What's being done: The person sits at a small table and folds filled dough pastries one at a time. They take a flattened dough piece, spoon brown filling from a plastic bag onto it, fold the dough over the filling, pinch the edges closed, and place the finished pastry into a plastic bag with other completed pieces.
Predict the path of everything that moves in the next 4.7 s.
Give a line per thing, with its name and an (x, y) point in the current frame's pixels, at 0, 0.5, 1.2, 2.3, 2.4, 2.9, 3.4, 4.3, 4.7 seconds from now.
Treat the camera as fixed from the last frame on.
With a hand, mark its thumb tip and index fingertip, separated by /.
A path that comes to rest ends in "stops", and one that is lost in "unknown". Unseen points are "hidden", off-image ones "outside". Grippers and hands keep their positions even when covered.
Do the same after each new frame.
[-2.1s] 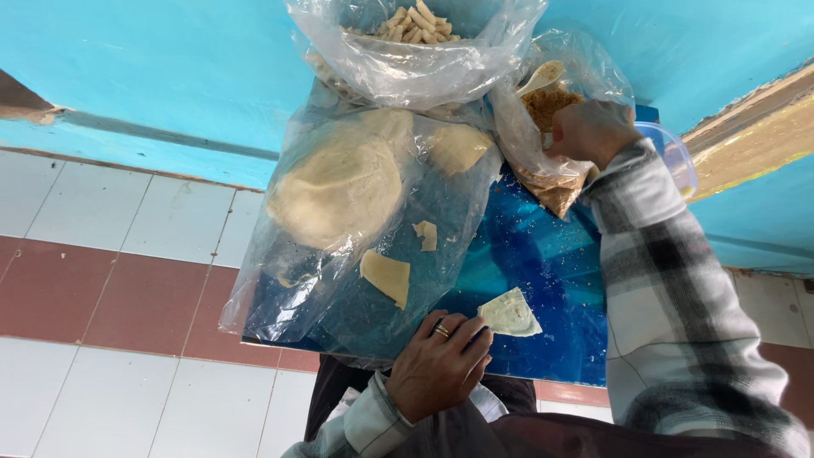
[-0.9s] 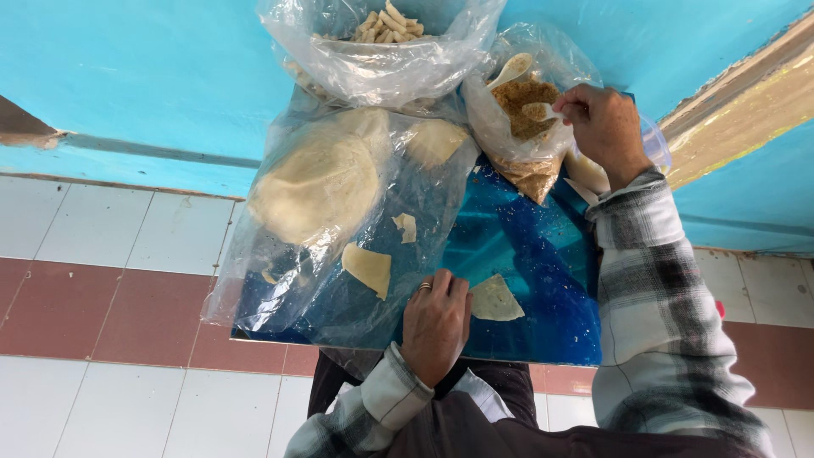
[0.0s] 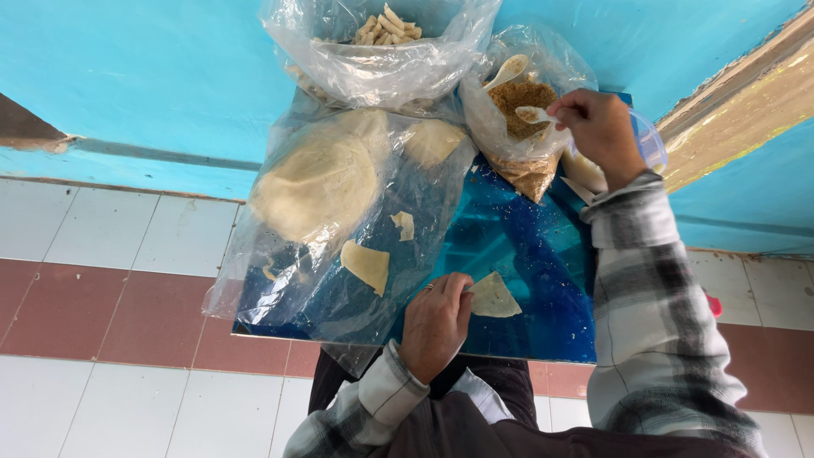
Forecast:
small white plastic spoon: (535, 116) (533, 121) (537, 127) (485, 310) (494, 298) (528, 130) (548, 125) (487, 308) (556, 172)
right hand: (556, 108)/(550, 107) (548, 112)/(542, 113) (568, 128)/(559, 125) (521, 332)/(508, 314) (539, 306)/(520, 296) (543, 115)/(537, 118) (570, 122)/(572, 119) (528, 330)/(518, 312) (582, 199)/(582, 192)

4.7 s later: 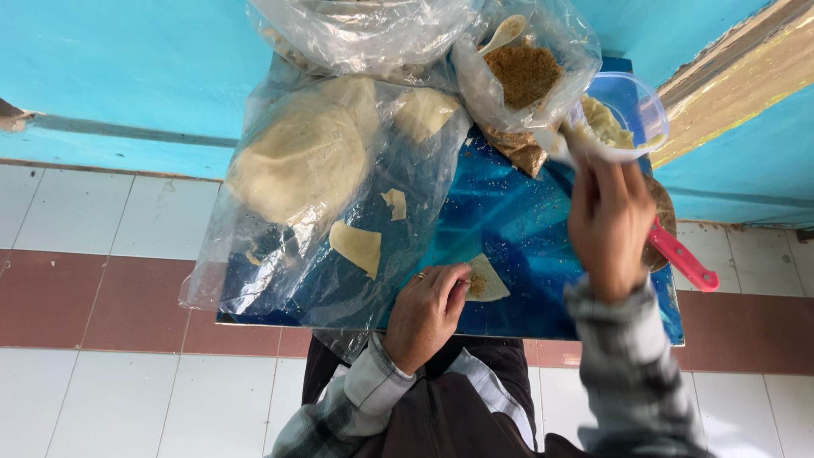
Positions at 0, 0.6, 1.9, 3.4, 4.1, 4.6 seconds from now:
small white plastic spoon: (553, 142) (525, 103) stops
left hand: (465, 286)/(464, 271) (468, 302)/(476, 276) (465, 301)/(475, 276) (465, 278)/(460, 272) (468, 285)/(467, 276) (469, 266)/(464, 265)
right hand: (581, 172)/(581, 163) (511, 297)/(522, 283) (500, 294)/(503, 281) (475, 281)/(475, 270) (478, 277)/(481, 269) (480, 278)/(483, 270)

